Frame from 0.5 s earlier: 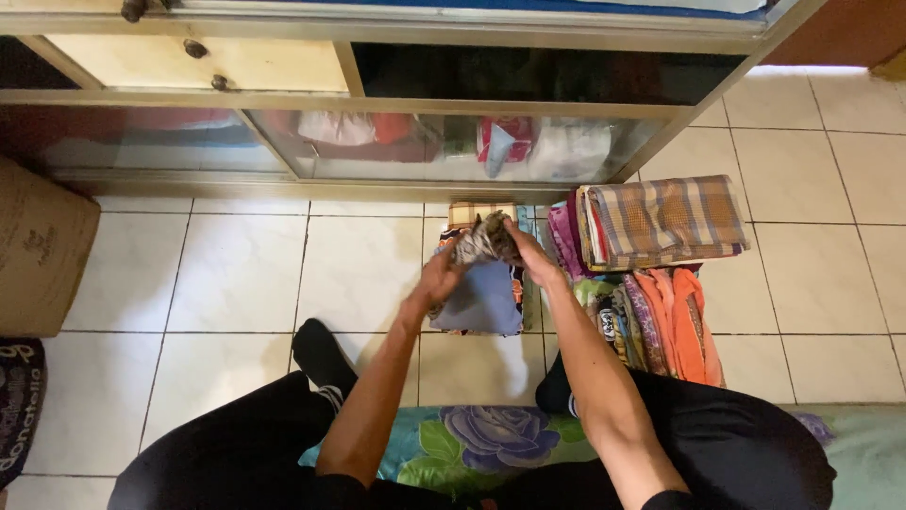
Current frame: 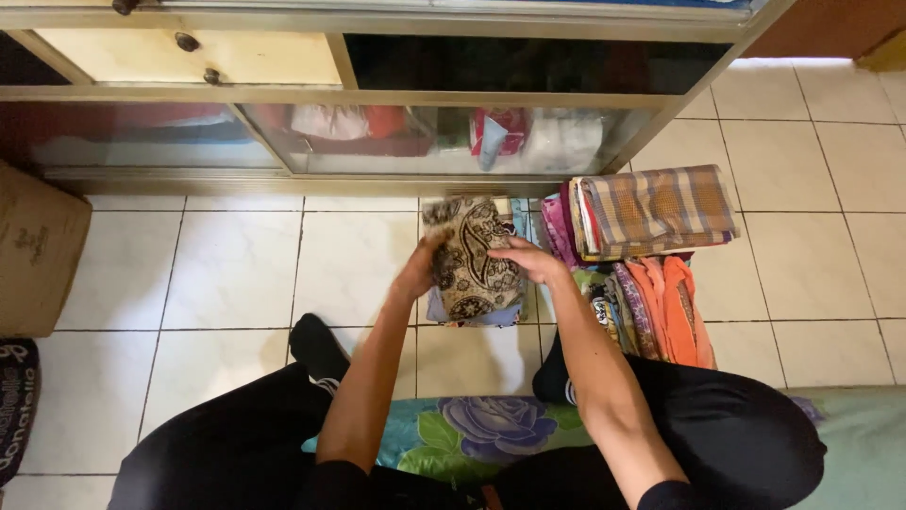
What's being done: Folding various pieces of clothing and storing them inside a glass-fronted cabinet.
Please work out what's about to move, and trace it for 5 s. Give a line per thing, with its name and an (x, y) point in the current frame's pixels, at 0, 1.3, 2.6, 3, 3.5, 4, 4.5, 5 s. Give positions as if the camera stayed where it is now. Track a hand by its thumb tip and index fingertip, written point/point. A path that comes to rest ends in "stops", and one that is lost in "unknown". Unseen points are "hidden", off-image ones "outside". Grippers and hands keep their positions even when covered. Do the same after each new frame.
black and beige paisley cloth: (471, 258) (470, 223) (436, 61) outside outside outside outside outside
left hand: (453, 231)/(450, 235) (458, 250)/(435, 238) (438, 127)/(404, 52) (390, 4)/outside (408, 21)/outside outside outside outside
right hand: (485, 247)/(507, 237) (478, 240)/(500, 231) (475, 114)/(479, 44) outside (449, 7)/outside outside outside outside

